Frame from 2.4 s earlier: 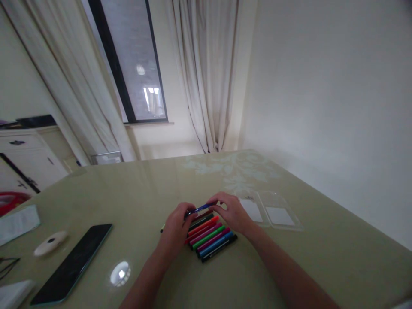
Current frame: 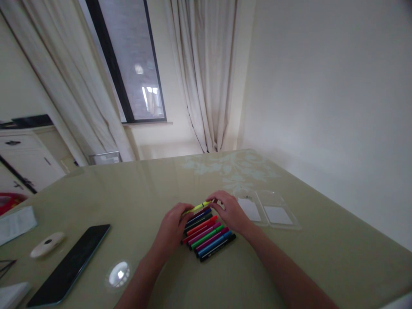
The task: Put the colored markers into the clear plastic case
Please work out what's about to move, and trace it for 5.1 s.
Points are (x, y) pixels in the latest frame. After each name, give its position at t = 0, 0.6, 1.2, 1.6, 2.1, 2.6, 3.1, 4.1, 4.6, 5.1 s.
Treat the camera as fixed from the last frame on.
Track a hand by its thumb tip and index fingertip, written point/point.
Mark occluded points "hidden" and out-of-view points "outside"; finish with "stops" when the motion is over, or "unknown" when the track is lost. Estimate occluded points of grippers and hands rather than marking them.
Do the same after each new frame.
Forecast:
neon yellow marker: (196, 208) (198, 211) (196, 221) (196, 221) (196, 221) (196, 221) (196, 221) (202, 218) (200, 220) (204, 220)
purple marker: hidden hidden (175, 223) (176, 217) (190, 210) (195, 209) (198, 213) stops
purple marker cap: hidden hidden (222, 198) (213, 198) (210, 198) (207, 203) hidden hidden hidden hidden
left hand: (191, 211)/(195, 212) (194, 212)/(198, 212) (176, 216)/(174, 217) (173, 218)/(172, 221) (189, 210)/(192, 208) (192, 209)/(195, 210) (195, 210)/(198, 213) (189, 202)/(194, 200) (184, 202)/(190, 199) (183, 202)/(189, 200)
right hand: (209, 202)/(206, 203) (206, 206)/(205, 206) (224, 199)/(223, 199) (214, 200)/(213, 200) (210, 199)/(206, 199) (206, 204)/(202, 204) (205, 209)/(201, 210) (207, 203)/(202, 204) (205, 200)/(200, 198) (243, 179)/(237, 179)

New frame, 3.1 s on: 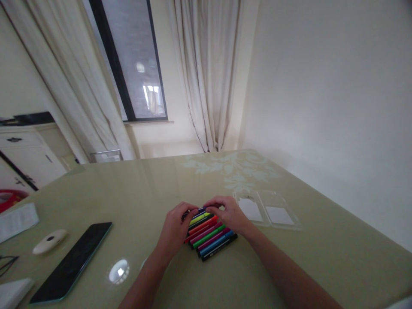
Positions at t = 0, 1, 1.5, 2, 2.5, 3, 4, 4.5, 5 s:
light blue marker: (217, 244) (214, 246) (210, 247) (211, 247) (212, 247) (219, 247) (222, 237) hidden hidden
magenta marker: (214, 239) (211, 241) (207, 243) (208, 243) (211, 242) (216, 242) (224, 232) hidden hidden
bright green marker: (209, 236) (207, 238) (206, 239) (209, 239) (213, 240) (219, 240) (227, 229) hidden hidden
pink marker: (206, 233) (206, 233) (204, 234) (207, 232) (210, 232) (215, 231) hidden hidden hidden
red marker: (201, 232) (204, 228) (203, 230) (207, 229) (210, 229) (215, 228) hidden hidden hidden
orange marker: (204, 225) (204, 224) (202, 225) (206, 224) (208, 223) (212, 224) (215, 220) hidden hidden
dark green marker: (201, 222) (204, 221) (202, 223) (206, 222) (208, 222) (213, 223) hidden hidden hidden
neon yellow marker: (200, 219) (203, 217) (202, 219) (205, 219) (208, 219) (211, 219) (213, 214) hidden hidden
dark blue marker: hidden (202, 213) (201, 214) (202, 214) (204, 214) (209, 214) (212, 209) hidden hidden
purple marker: (199, 212) (202, 211) (200, 211) (202, 211) (204, 210) (207, 211) (212, 206) hidden hidden
maroon marker: hidden (201, 207) (199, 208) (200, 207) (202, 207) (205, 207) (208, 204) (208, 204) (203, 199)
left hand: (197, 209)/(199, 212) (190, 201)/(195, 199) (186, 201)/(192, 198) (185, 201)/(190, 199) (188, 205)/(191, 202) (195, 212)/(196, 209) (217, 230)/(211, 215) (228, 217)/(216, 201) (222, 211)/(209, 197)
right hand: (206, 208)/(203, 209) (208, 202)/(203, 203) (206, 199)/(201, 197) (245, 179)/(239, 179) (251, 179)/(246, 180) (251, 179)/(246, 179) (253, 179)/(251, 178) (249, 187)/(252, 184) (247, 191)/(252, 191)

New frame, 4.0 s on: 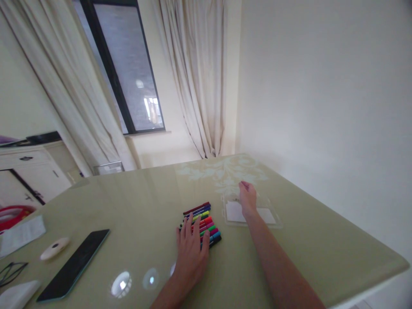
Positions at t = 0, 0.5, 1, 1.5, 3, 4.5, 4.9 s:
black marker: (208, 246) hidden hidden hidden (166, 216) (187, 217) (181, 216)
light blue marker: (209, 239) hidden hidden hidden hidden (159, 232) (159, 232)
magenta marker: (211, 233) hidden hidden hidden hidden (139, 221) (139, 221)
bright green marker: (210, 229) hidden hidden hidden (140, 223) stops
orange marker: (203, 222) hidden hidden hidden (144, 224) stops
neon yellow marker: (200, 217) hidden hidden hidden (142, 221) stops
dark blue marker: (200, 212) hidden hidden hidden (143, 217) stops
purple marker: (200, 209) hidden hidden hidden (144, 214) stops
maroon marker: (196, 208) (197, 208) (193, 204) (152, 209) (143, 212) stops
clear plastic hinged case: (251, 211) (251, 212) (250, 211) (231, 216) (220, 218) stops
left hand: (205, 232)/(201, 218) (217, 219)/(207, 205) (212, 215)/(200, 202) (172, 212)/(160, 204) (182, 213)/(182, 217) (192, 218)/(196, 213) (196, 220)/(198, 215)
right hand: (241, 183)/(241, 181) (238, 190)/(241, 187) (236, 194)/(242, 194) (222, 201)/(222, 198) (214, 201)/(210, 199) (200, 216)/(199, 213) (200, 214)/(199, 213)

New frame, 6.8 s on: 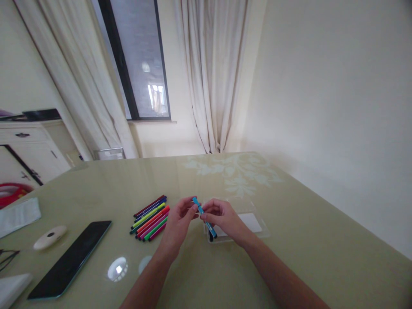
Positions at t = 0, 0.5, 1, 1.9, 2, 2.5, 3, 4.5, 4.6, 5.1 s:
light blue marker: (205, 218) (218, 216) (214, 223) stops
magenta marker: (156, 233) (156, 233) (156, 233) (175, 224) (175, 224) (203, 220) (223, 215) (217, 223) (217, 222) (218, 227)
bright green marker: (155, 230) (155, 230) (155, 230) (155, 230) (155, 230) (155, 230) (155, 230) (155, 230) (155, 230) (166, 225)
left hand: (199, 204)/(197, 197) (212, 235)/(211, 214) (214, 244)/(213, 215) (183, 216)/(182, 219) (186, 215)/(185, 219) (198, 204)/(198, 202) (221, 252)/(218, 222) (218, 245)/(222, 229) (218, 246)/(222, 229) (178, 215)/(178, 217)
right hand: (200, 217)/(202, 212) (214, 210)/(218, 207) (210, 217)/(213, 214) (213, 210)/(213, 215) (213, 209)/(213, 214) (201, 216)/(201, 213) (220, 208)/(221, 206) (214, 217)/(217, 213) stops

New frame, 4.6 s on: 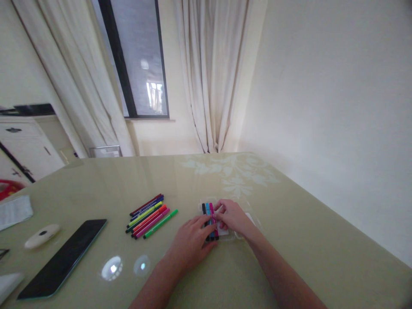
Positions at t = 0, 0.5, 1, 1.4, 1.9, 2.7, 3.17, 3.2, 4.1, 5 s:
light blue marker: (209, 213) (209, 213) (209, 213) (209, 213) (208, 211) (209, 222) stops
bright green marker: (161, 224) (163, 223) (199, 224) (218, 209) (218, 221) (219, 225) stops
pink marker: (153, 224) (153, 224) (153, 224) (153, 224) (153, 224) (153, 226) (186, 221) (190, 221) (217, 208) (221, 220)
left hand: (214, 244)/(219, 228) (175, 214)/(175, 216) (199, 205)/(192, 206) (212, 220)/(208, 212) (216, 243)/(219, 223) (168, 210)/(168, 210) (187, 202)/(188, 200) (189, 201)/(189, 199) (206, 213)/(204, 200) (217, 242)/(224, 227)
right hand: (213, 215)/(213, 213) (213, 215)/(213, 214) (198, 221)/(200, 216) (215, 204)/(217, 202) (215, 216)/(216, 212) (218, 207)/(217, 212) (213, 202)/(212, 209) (211, 203)/(210, 210) (212, 203)/(212, 205) (218, 215)/(222, 215)

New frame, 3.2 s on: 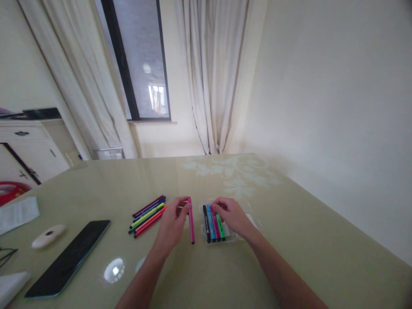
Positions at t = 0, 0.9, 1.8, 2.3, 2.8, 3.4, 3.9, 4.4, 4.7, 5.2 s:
black marker: (207, 224) (207, 224) (207, 224) (207, 224) (207, 224) (207, 224) (207, 224) (201, 213) (195, 210) (183, 226)
light blue marker: (211, 223) (211, 223) (211, 223) (211, 223) (211, 223) (211, 223) (211, 223) (205, 212) (199, 209) (188, 225)
magenta marker: (216, 223) (216, 223) (216, 223) (216, 223) (216, 223) (216, 223) (216, 223) (209, 211) (202, 208) (192, 225)
bright green marker: (220, 225) (220, 225) (220, 225) (220, 225) (220, 225) (220, 225) (220, 225) (213, 211) (208, 216) (196, 226)
pink marker: (191, 221) (217, 208) (222, 220) (223, 220) (223, 220) (223, 220) (223, 220) (217, 213) (214, 220) (201, 226)
red marker: (149, 224) (149, 224) (149, 224) (148, 225) (183, 223) (226, 204) (225, 220) (223, 220) (218, 220) (205, 226)
clear plastic hinged case: (232, 221) (232, 221) (232, 221) (232, 221) (232, 221) (232, 221) (232, 221) (228, 221) (223, 221) (210, 223)
left hand: (190, 202)/(191, 200) (208, 214)/(206, 202) (219, 243)/(226, 229) (175, 211)/(176, 209) (187, 204)/(188, 202) (219, 233)/(220, 217) (220, 241)/(225, 223) (219, 240)/(227, 226) (211, 226)/(212, 218) (162, 209)/(162, 211)
right hand: (212, 204)/(212, 211) (214, 204)/(214, 207) (220, 217)/(223, 217) (222, 205)/(226, 211) (213, 205)/(216, 212) (222, 201)/(222, 208) (222, 213)/(229, 224) (224, 213)/(228, 218) (219, 211)/(223, 219) (210, 214)/(211, 222)

